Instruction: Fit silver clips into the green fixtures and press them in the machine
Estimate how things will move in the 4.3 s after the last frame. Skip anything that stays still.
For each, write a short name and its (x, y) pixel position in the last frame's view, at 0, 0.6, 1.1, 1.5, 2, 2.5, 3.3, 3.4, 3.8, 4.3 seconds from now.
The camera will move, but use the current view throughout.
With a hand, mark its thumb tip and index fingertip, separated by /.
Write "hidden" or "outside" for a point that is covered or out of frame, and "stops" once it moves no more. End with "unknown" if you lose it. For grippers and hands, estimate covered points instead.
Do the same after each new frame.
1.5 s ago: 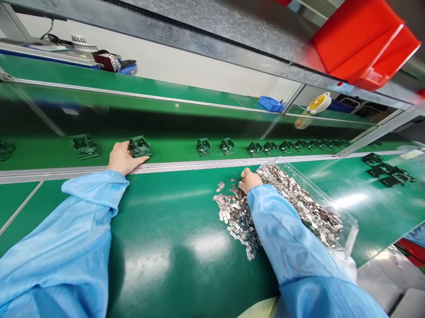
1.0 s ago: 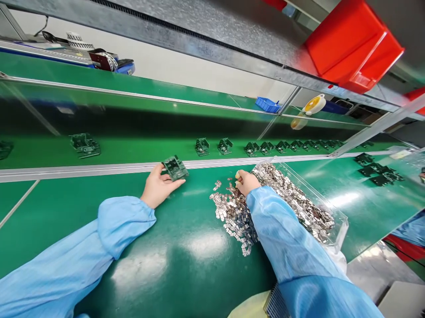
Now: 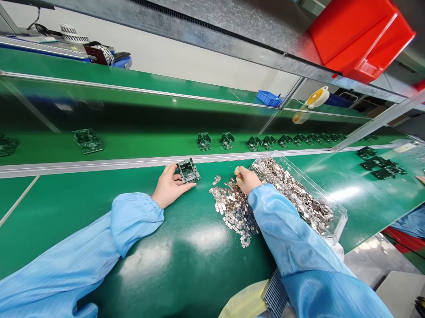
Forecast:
green plastic fixture: (188, 170) (189, 172) (194, 176) (194, 175) (200, 189) (251, 252) (287, 302) (285, 302) (279, 297) (282, 300)
left hand: (196, 183)/(185, 170) (197, 185)/(186, 171) (201, 189)/(189, 174) (201, 189)/(189, 174) (210, 205)/(197, 187) (261, 277)/(244, 235) (287, 317)/(287, 285) (284, 313)/(285, 284) (281, 301)/(274, 277) (288, 311)/(274, 277)
right hand: (240, 181)/(235, 176) (236, 187)/(231, 182) (230, 184)/(226, 180) (220, 197)/(216, 192) (238, 209)/(232, 198) (293, 307)/(284, 294) (291, 316)/(289, 314) (289, 313)/(287, 311) (285, 308)/(286, 300) (289, 317)/(287, 312)

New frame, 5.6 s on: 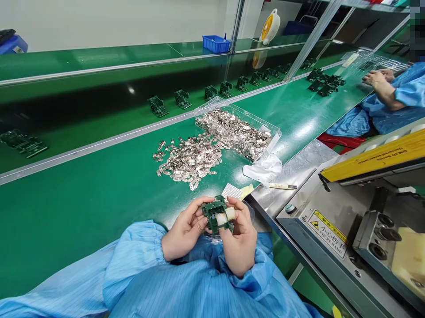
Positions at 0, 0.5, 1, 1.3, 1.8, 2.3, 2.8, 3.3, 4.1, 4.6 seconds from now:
green plastic fixture: (216, 215) (212, 216) (211, 221) (218, 229) (225, 187) (241, 193) (241, 192) (223, 199) (226, 203) (283, 260)
left hand: (212, 221)/(214, 202) (211, 216)/(209, 204) (214, 223)/(211, 207) (221, 234)/(219, 216) (235, 201)/(225, 187) (244, 201)/(241, 185) (244, 199)/(239, 183) (224, 202)/(219, 188) (221, 208)/(218, 194) (279, 264)/(286, 234)
right hand: (219, 220)/(220, 221) (215, 220)/(219, 213) (213, 224)/(222, 222) (220, 234)/(230, 236) (237, 221)/(232, 223) (231, 214)/(230, 228) (231, 226)/(232, 223) (248, 222)/(243, 216) (224, 202)/(234, 190) (288, 305)/(298, 236)

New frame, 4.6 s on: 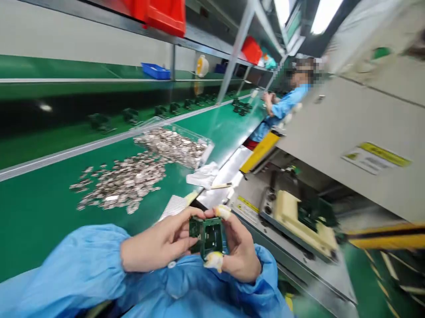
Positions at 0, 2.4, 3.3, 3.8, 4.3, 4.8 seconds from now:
green plastic fixture: outside outside outside outside (135, 211) (155, 216)
green plastic fixture: (313, 215) (3, 145) (64, 130) stops
left hand: (202, 241)/(210, 217) (14, 147)/outside outside outside (147, 227)/(135, 203) (154, 223)/(151, 207)
right hand: (210, 270)/(217, 214) (196, 202)/(198, 194) (99, 179)/(105, 181) (102, 184)/(118, 193) (158, 220)/(156, 218) (160, 222)/(160, 220)

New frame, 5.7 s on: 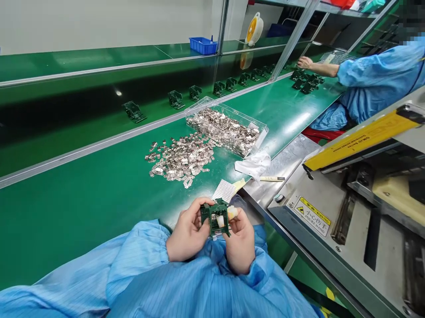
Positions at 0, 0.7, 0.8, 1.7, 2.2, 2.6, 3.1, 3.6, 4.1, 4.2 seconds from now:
green plastic fixture: (215, 217) (232, 182) (232, 183) (218, 192) (214, 188) (214, 189) (219, 195) (222, 198) (233, 207) (241, 211)
left hand: (216, 222)/(215, 207) (234, 188)/(228, 174) (232, 189)/(227, 175) (219, 195)/(214, 184) (219, 194)/(210, 181) (218, 196)/(209, 182) (218, 198)/(216, 186) (217, 202)/(219, 190) (229, 212)/(232, 196) (236, 217)/(240, 200)
right hand: (216, 219)/(225, 221) (224, 205)/(223, 214) (225, 207)/(225, 216) (246, 218)/(237, 207) (244, 211)/(235, 209) (242, 211)/(241, 207) (234, 207)/(231, 202) (224, 202)/(223, 202) (248, 223)/(259, 193) (250, 231)/(265, 196)

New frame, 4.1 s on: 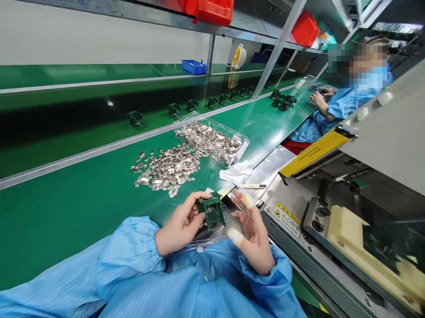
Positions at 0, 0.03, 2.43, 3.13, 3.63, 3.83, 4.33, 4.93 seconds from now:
green plastic fixture: (390, 249) (390, 249) (103, 133) (103, 124) stops
green plastic fixture: (211, 210) (221, 215) hidden hidden hidden hidden hidden hidden
green plastic fixture: hidden hidden outside outside outside (16, 161) (162, 181) (209, 201)
left hand: (209, 216)/(212, 201) (214, 220)/(219, 204) (112, 139)/(90, 129) (66, 149)/(53, 141) (7, 171)/outside unknown
right hand: (226, 225)/(235, 197) (227, 233)/(240, 200) (233, 199)/(230, 191) (190, 171)/(190, 171) (188, 169)/(194, 170) (194, 167)/(197, 169) (215, 195)/(217, 194) (215, 211)/(221, 205)

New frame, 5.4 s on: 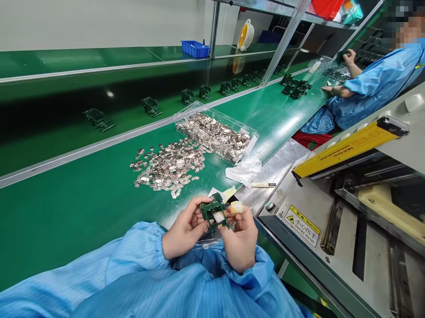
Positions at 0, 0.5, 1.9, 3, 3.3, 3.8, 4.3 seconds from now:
green plastic fixture: (214, 212) (213, 217) (220, 198) (206, 209) (206, 211) (210, 216) (233, 238)
left hand: (213, 222)/(213, 203) (211, 218)/(211, 204) (217, 203)/(213, 187) (206, 211)/(206, 197) (207, 215)/(208, 201) (207, 220)/(210, 205) (223, 235)/(223, 215)
right hand: (219, 217)/(227, 213) (217, 220)/(223, 213) (213, 219)/(216, 230) (224, 221)/(222, 219) (213, 217)/(211, 215) (212, 218)/(217, 212) (225, 227)/(235, 221)

